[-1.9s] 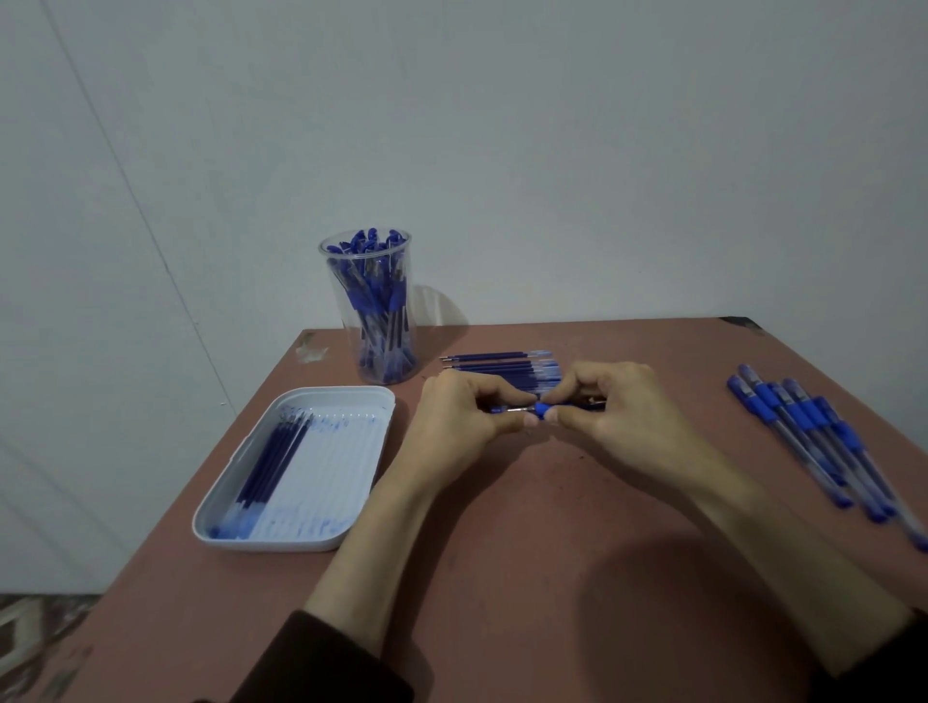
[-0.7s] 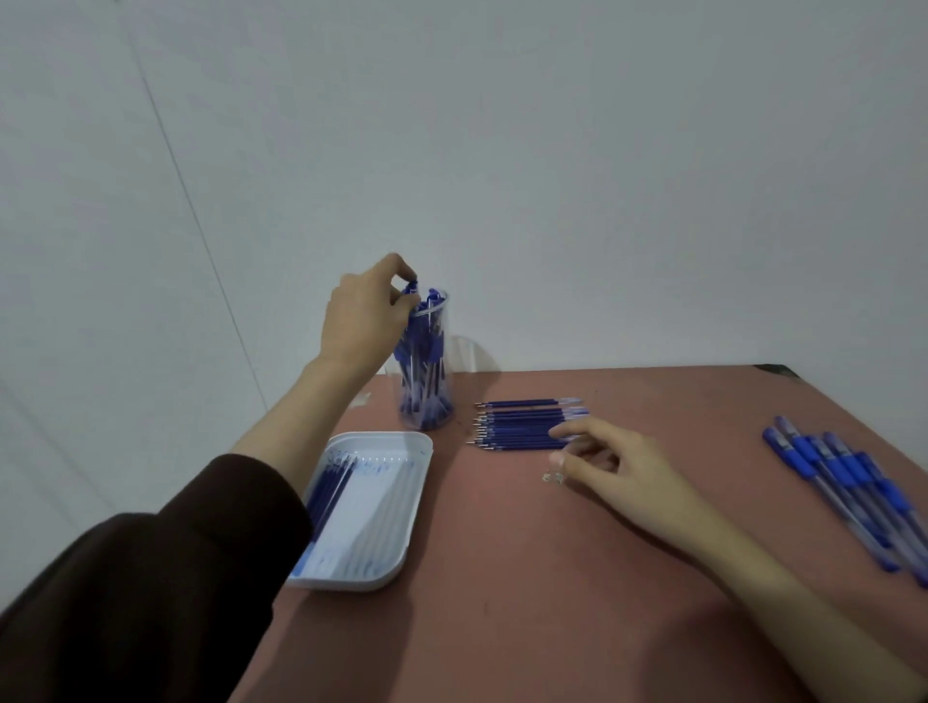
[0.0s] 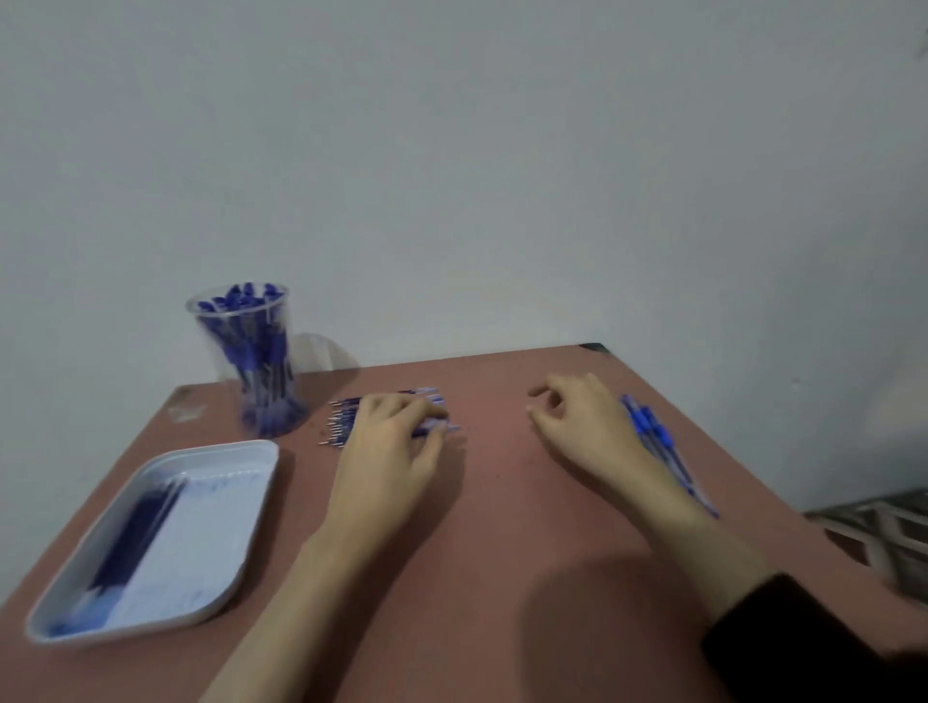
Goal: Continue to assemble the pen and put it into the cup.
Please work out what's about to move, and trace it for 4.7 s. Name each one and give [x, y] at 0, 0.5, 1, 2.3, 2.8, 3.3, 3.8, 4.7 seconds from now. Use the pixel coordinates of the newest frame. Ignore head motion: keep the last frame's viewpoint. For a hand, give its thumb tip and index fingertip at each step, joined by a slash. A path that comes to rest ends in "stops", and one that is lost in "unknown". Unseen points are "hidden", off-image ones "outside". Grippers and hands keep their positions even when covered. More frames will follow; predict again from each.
blue gel pen: [682, 464] [682, 464] [507, 419] [447, 462] [428, 445] [439, 438] [476, 422] [478, 434]
clear pen cap with blue clip: [614, 419] [536, 420] [452, 421] [431, 511] stops
small metal pen tip cone: hidden hidden hidden [406, 404] [397, 410] [389, 416] [402, 442] [423, 486]
left hand: [444, 424]/[446, 424] [445, 432]/[453, 427] [401, 435]/[413, 421] [417, 419]/[430, 404] [399, 410]/[394, 402] [400, 417]/[398, 400] [370, 398]/[378, 433] [424, 441]/[419, 420]
right hand: [531, 400]/[527, 389] [669, 416]/[682, 419] [472, 415]/[472, 413] [425, 420]/[427, 451] [403, 430]/[392, 424] [408, 431]/[401, 430] [447, 424]/[440, 412] [444, 436]/[438, 425]

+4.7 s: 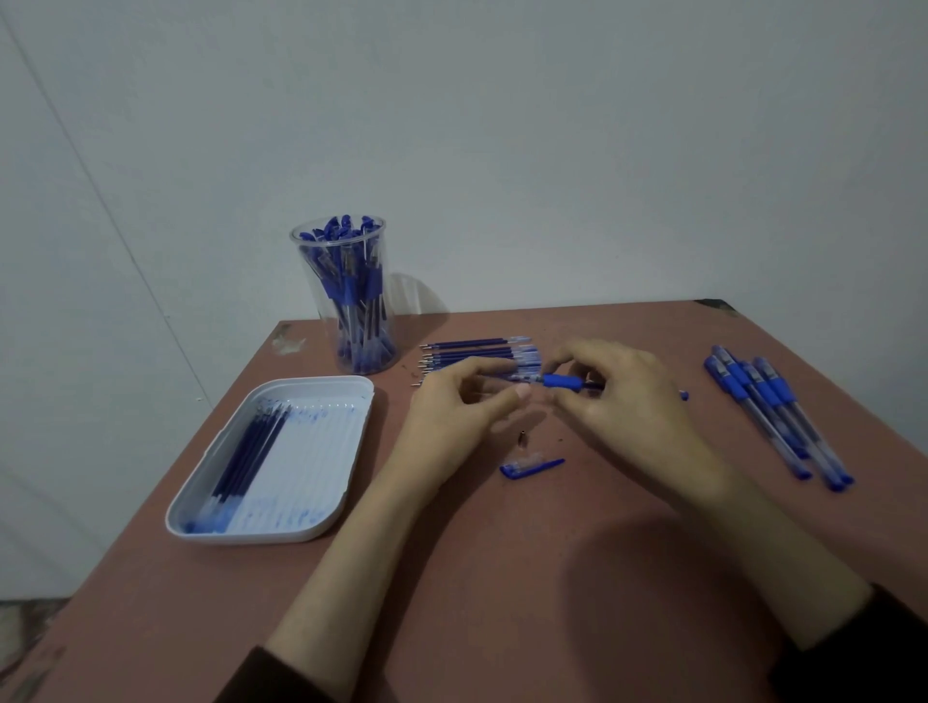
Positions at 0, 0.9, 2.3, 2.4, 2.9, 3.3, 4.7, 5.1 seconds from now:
blue gel pen: [600, 387] [664, 362] [576, 409] [575, 409] [582, 399] [596, 391] [586, 388] [611, 384]
small metal pen tip cone: [522, 438] [522, 438] [522, 438] [522, 438] [522, 438] [522, 438] [522, 438] [521, 412]
blue ink refill: [525, 378] [474, 358] hidden hidden hidden hidden hidden hidden
blue ink refill: hidden hidden [246, 463] [250, 462] [422, 368] [448, 339] [521, 352] hidden
left hand: [527, 391]/[522, 368] [442, 354]/[448, 349] [264, 451]/[248, 453] [268, 450]/[248, 446] [413, 348]/[419, 335] [450, 335]/[448, 314] [527, 360]/[531, 339] [547, 433]/[538, 429]
right hand: [549, 388]/[543, 375] [618, 364]/[601, 356] [519, 419]/[512, 412] [522, 420]/[514, 412] [534, 398]/[523, 385] [547, 378]/[537, 368] [541, 371]/[528, 372] [581, 333]/[558, 340]

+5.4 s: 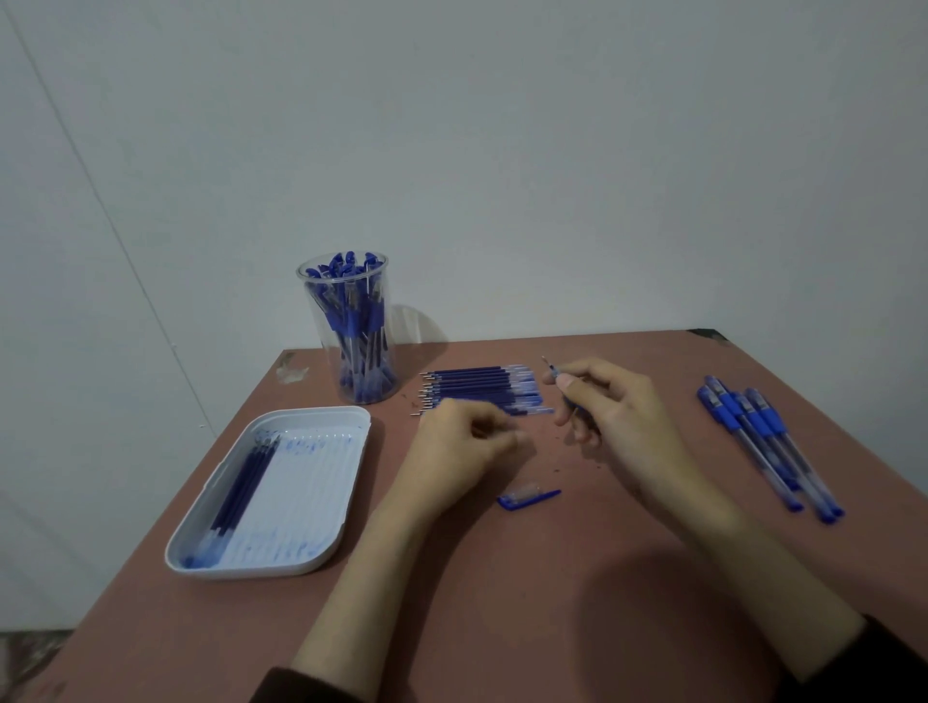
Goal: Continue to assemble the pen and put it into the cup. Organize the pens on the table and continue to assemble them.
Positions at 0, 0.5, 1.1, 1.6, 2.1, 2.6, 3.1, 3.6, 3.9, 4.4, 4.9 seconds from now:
blue gel pen: [590, 417] [587, 420] [586, 423] [565, 417] [566, 413] [563, 413] [574, 426] [581, 431] [602, 416] stops
clear pen cap with blue clip: [528, 497] [528, 497] [528, 497] [528, 497] [528, 497] [528, 497] [528, 497] [528, 497] [525, 503] [525, 468] [503, 414]
small metal pen tip cone: [518, 423] [516, 387] [520, 394] [513, 373] [515, 361] [514, 361] [530, 361] [545, 361] [553, 362] [542, 371] [528, 403]
left hand: [524, 434]/[527, 435] [512, 387]/[516, 375] [529, 401]/[526, 375] [525, 375]/[529, 379] [524, 377]/[523, 374] [522, 372]/[524, 365] [531, 371]/[533, 374] [543, 375]/[555, 372] [555, 506]/[539, 461] [528, 479]/[527, 466] [514, 422]/[527, 409]
right hand: [558, 377]/[544, 381] [539, 402]/[531, 403] [534, 405]/[536, 405] [525, 401]/[532, 390] [537, 380]/[523, 378] [536, 379]/[527, 373] [536, 388]/[526, 400] [545, 395]/[537, 407] [570, 378]/[564, 389] [561, 382]/[559, 392] [553, 408]/[532, 402]

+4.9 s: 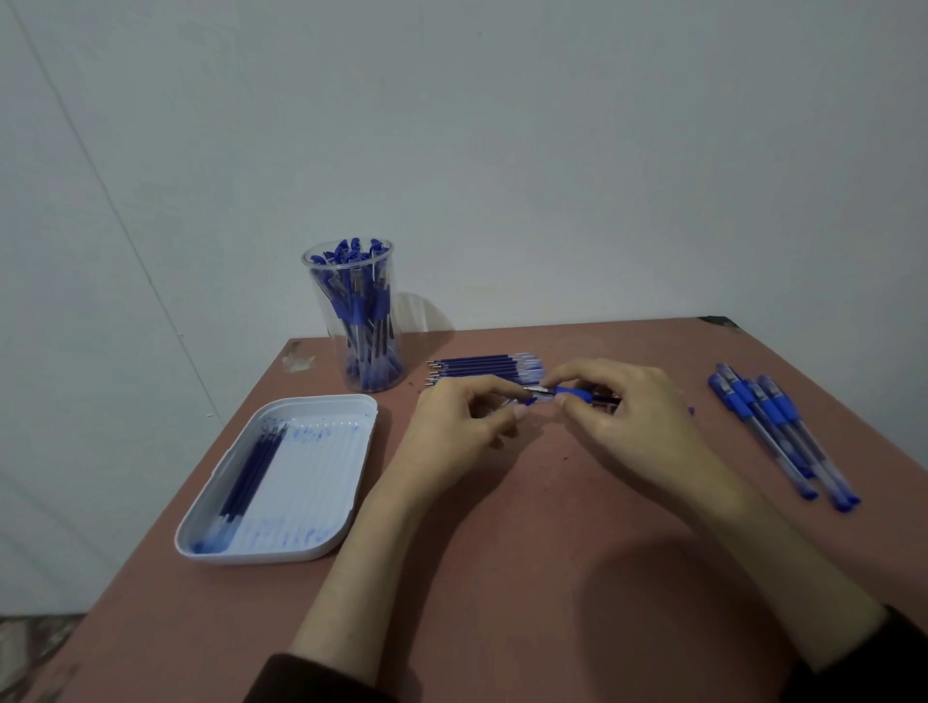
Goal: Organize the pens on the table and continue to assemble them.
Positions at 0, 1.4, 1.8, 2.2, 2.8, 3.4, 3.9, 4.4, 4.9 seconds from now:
blue gel pen: [608, 400] [562, 403] [349, 215] [293, 160] [339, 228] [333, 238] [359, 306] hidden hidden
clear pen cap with blue clip: [510, 401] [504, 396] [290, 154] [232, 96] [325, 164] [320, 182] hidden hidden hidden
clear pen cap with blue clip: hidden [772, 386] [772, 386] [772, 386] [772, 386] [772, 386] [772, 386] [772, 386] [690, 374]
left hand: [522, 409]/[535, 397] [531, 407]/[525, 382] [324, 179]/[292, 111] [259, 113]/[214, 58] [328, 175]/[325, 131] [322, 197]/[319, 163] [344, 230]/[332, 269] [496, 325]/[491, 307] [563, 397]/[553, 381]
right hand: [561, 395]/[540, 389] [547, 399]/[543, 386] [523, 405]/[517, 361] [514, 423]/[506, 381] [507, 428]/[498, 393] [508, 431]/[498, 403] [512, 430]/[495, 402] [575, 393]/[566, 381] [800, 390]/[800, 391]

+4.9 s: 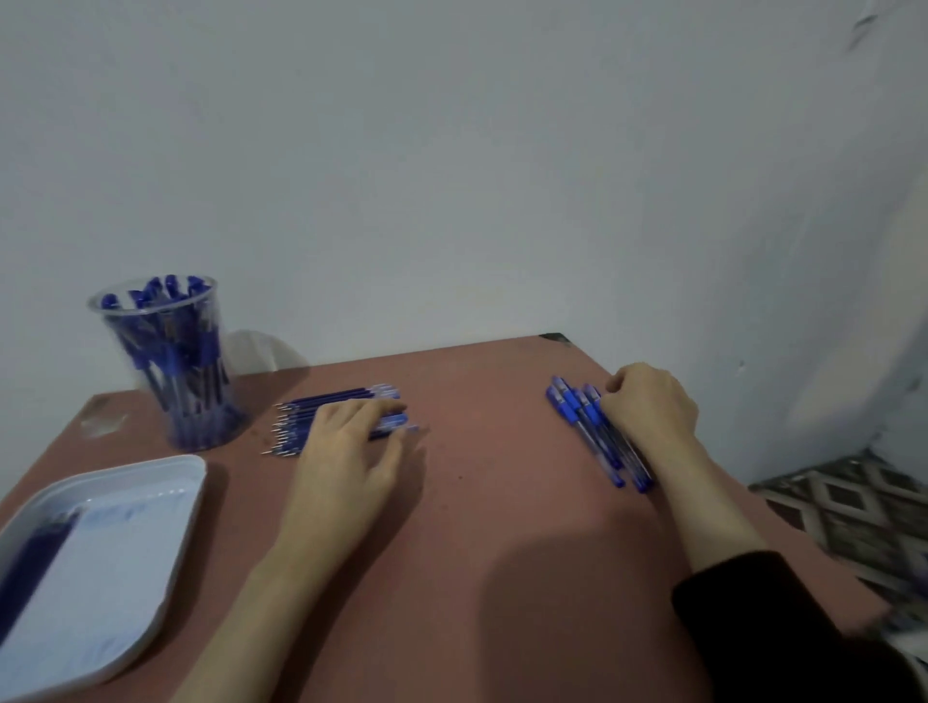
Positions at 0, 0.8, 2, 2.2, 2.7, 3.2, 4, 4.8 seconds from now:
blue gel pen: [626, 438] [460, 394] [458, 425] [434, 429] [396, 452] [410, 433] [446, 431] [465, 411]
clear pen cap with blue clip: [519, 392] [403, 388] [405, 497] [410, 523] stops
small metal pen tip cone: hidden hidden [411, 391] [392, 385] [381, 389] [369, 393] hidden [396, 487]
left hand: [409, 430]/[402, 413] [359, 416]/[364, 399] [401, 503]/[399, 488] [402, 453]/[402, 437] [369, 404]/[379, 404] [366, 408]/[354, 368] [406, 474]/[402, 440] [368, 440]/[375, 423]
right hand: [610, 394]/[612, 393] [441, 391]/[415, 375] [425, 413]/[425, 404] [409, 402]/[395, 407] [368, 424]/[352, 427] [383, 413]/[372, 408] [408, 413]/[405, 410] [434, 423]/[417, 416]

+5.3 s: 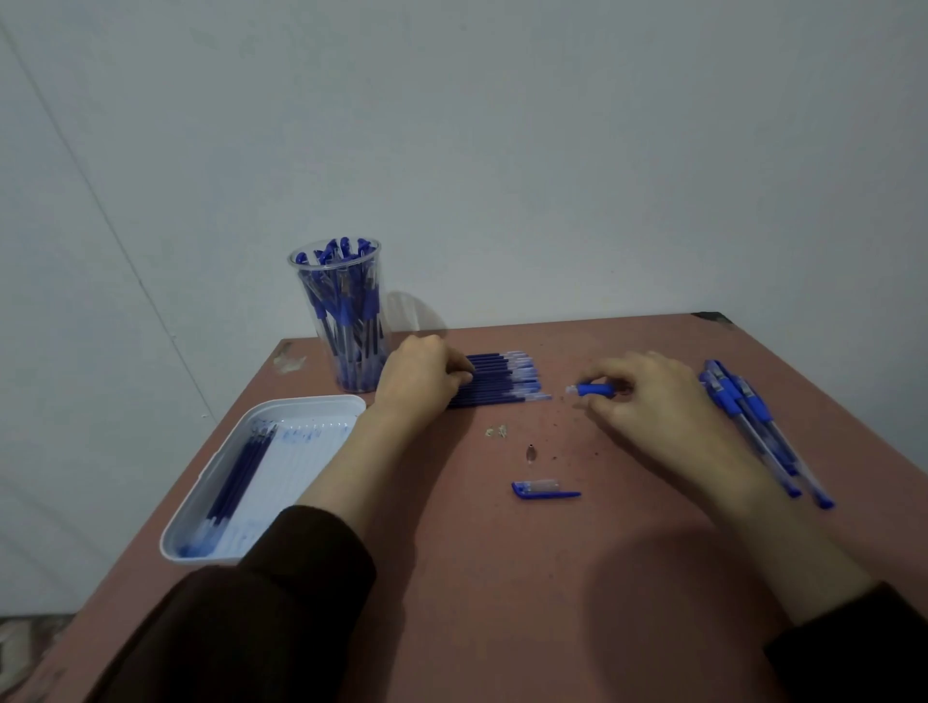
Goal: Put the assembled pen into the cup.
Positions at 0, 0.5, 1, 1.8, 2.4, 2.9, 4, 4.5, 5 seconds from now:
blue gel pen: [638, 387] [593, 411] [563, 421] [575, 416] [598, 400] [597, 404] [587, 399] stops
small metal pen tip cone: [531, 452] [531, 452] [531, 452] [531, 452] [531, 452] [531, 452] hidden [512, 370] [523, 378]
blue ink refill: hidden hidden [260, 471] [385, 393] [453, 365] [470, 371] hidden hidden hidden
left hand: [465, 370]/[471, 364] [391, 377]/[393, 374] [251, 453]/[237, 463] [379, 348]/[393, 347] [426, 351]/[424, 348] [444, 354]/[445, 352] [511, 382]/[511, 374] [505, 372]/[506, 364] [518, 381]/[518, 370]
right hand: [582, 387]/[574, 378] [545, 407]/[535, 395] [518, 427]/[509, 423] [527, 408]/[516, 397] [547, 393]/[537, 383] [539, 403]/[531, 389] [538, 390]/[531, 383] [542, 389]/[534, 378] [536, 391]/[526, 381]

